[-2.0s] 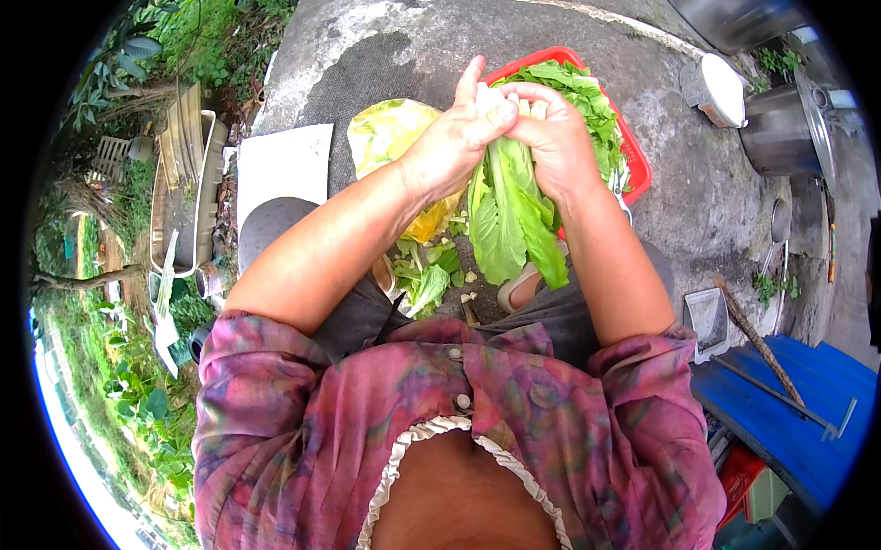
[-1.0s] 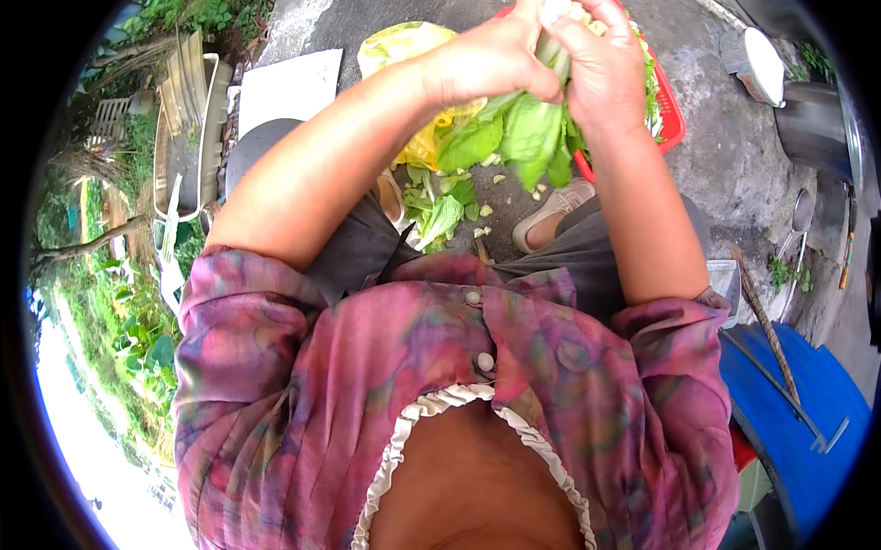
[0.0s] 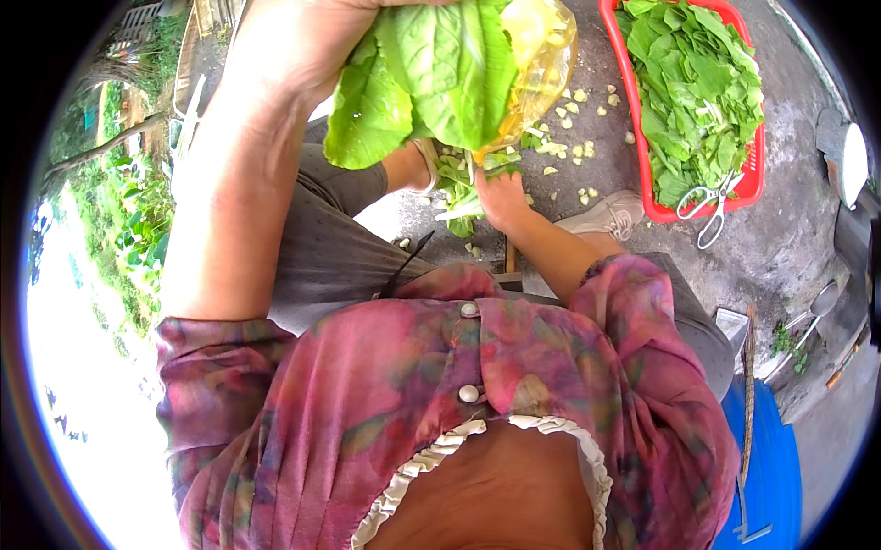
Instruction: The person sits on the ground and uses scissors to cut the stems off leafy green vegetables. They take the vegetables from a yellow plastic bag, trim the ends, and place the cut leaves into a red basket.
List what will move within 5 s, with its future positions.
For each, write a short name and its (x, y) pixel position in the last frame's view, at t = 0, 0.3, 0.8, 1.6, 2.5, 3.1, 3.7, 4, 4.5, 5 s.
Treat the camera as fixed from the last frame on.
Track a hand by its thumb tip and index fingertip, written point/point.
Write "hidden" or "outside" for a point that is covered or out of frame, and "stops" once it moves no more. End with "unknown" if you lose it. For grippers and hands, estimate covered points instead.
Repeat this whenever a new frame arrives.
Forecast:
bunch of leafy greens: (427, 62) (430, 82) (476, 69) (609, 96) (656, 240) (658, 250) (667, 263) (639, 256) (554, 153) (538, 128)
single green leaf with stem: (468, 203) (494, 212) (689, 215) outside hidden hidden hidden hidden hidden hidden
left hand: outside (494, 8)/outside (499, 29)/outside (649, 134)/(693, 28) (659, 287)/(719, 154) (668, 302)/(741, 125) (667, 295)/(720, 131) (644, 299)/(702, 178) (573, 180)/(597, 141) (542, 155)/(567, 118)
right hand: (488, 194)/(482, 177) (517, 206)/(514, 204) (711, 201)/(700, 157) (730, 322)/(733, 277) (661, 283)/(753, 159) (690, 248)/(746, 177) (736, 272)/(783, 198) (704, 247)/(747, 178) (716, 165)/(726, 176) (699, 203)/(713, 214)

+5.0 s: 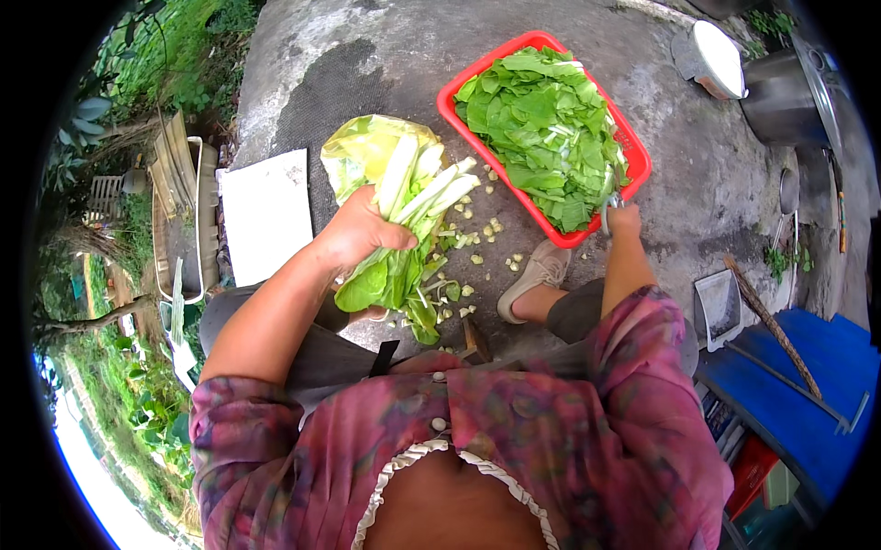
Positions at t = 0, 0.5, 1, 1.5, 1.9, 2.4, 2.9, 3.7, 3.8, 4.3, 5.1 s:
bunch of leafy greens: (402, 227) (391, 231) (385, 244) (402, 248) (402, 254) (401, 259) (405, 268) (405, 277) (403, 276) (448, 210) (539, 146)
gray-handled scissors: (610, 203) (633, 201) (508, 284) (502, 276) (495, 280) (500, 275) (498, 279) (497, 283) (497, 282) (557, 245) (595, 168)
left hand: (410, 242)/(420, 211) (409, 253)/(417, 204) (397, 251)/(406, 215) (410, 260)/(426, 235) (410, 263)/(422, 242) (412, 271)/(431, 246) (414, 287)/(441, 261) (412, 289)/(419, 269) (410, 286)/(416, 267) (465, 210)/(476, 198) (557, 153)/(554, 155)
right hand: (605, 208)/(626, 209) (623, 202)/(621, 191) (481, 297)/(492, 248) (488, 288)/(492, 255) (487, 298)/(482, 285) (494, 291)/(490, 252) (502, 295)/(487, 271) (492, 299)/(487, 285) (493, 300)/(488, 284) (554, 256)/(542, 234) (601, 185)/(594, 177)

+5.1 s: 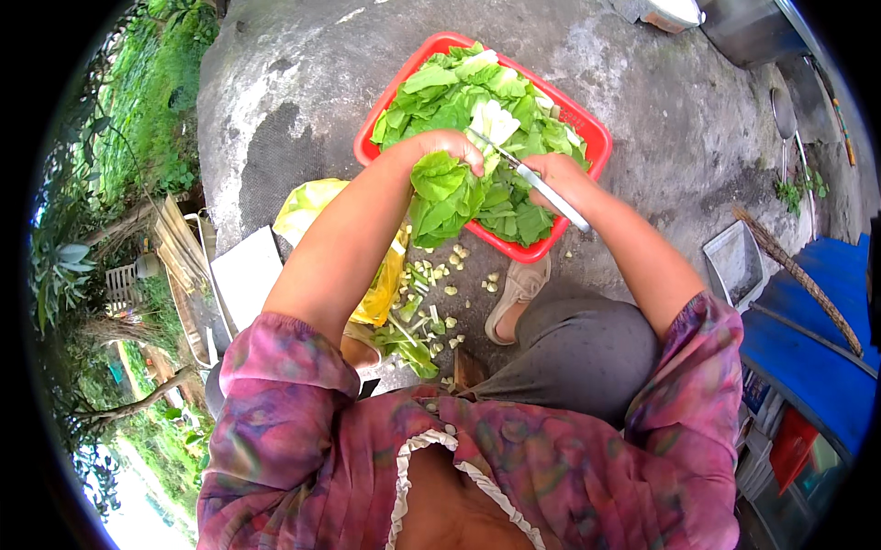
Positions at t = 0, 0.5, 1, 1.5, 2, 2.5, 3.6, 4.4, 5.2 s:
bunch of leafy greens: (458, 172) (456, 193) (464, 202) (504, 223) (515, 193) (474, 138) (471, 161) hidden hidden
gray-handled scissors: (529, 176) (541, 178) (540, 174) (534, 149) (560, 128) (551, 167) (554, 174) (622, 201) (578, 207)
left hand: (480, 174)/(480, 175) (484, 183)/(478, 181) (492, 190)/(482, 180) (538, 202)/(498, 122) (533, 199)/(525, 174) (481, 143)/(489, 141) (471, 160)/(465, 141) (527, 213)/(535, 162) (319, 249)/(326, 212)
right hand: (538, 194)/(529, 188) (542, 200)/(528, 185) (539, 194)/(528, 180) (510, 155)/(513, 141) (531, 129)/(539, 117) (549, 187)/(535, 160) (550, 196)/(539, 184) (616, 217)/(615, 210) (566, 202)/(591, 178)

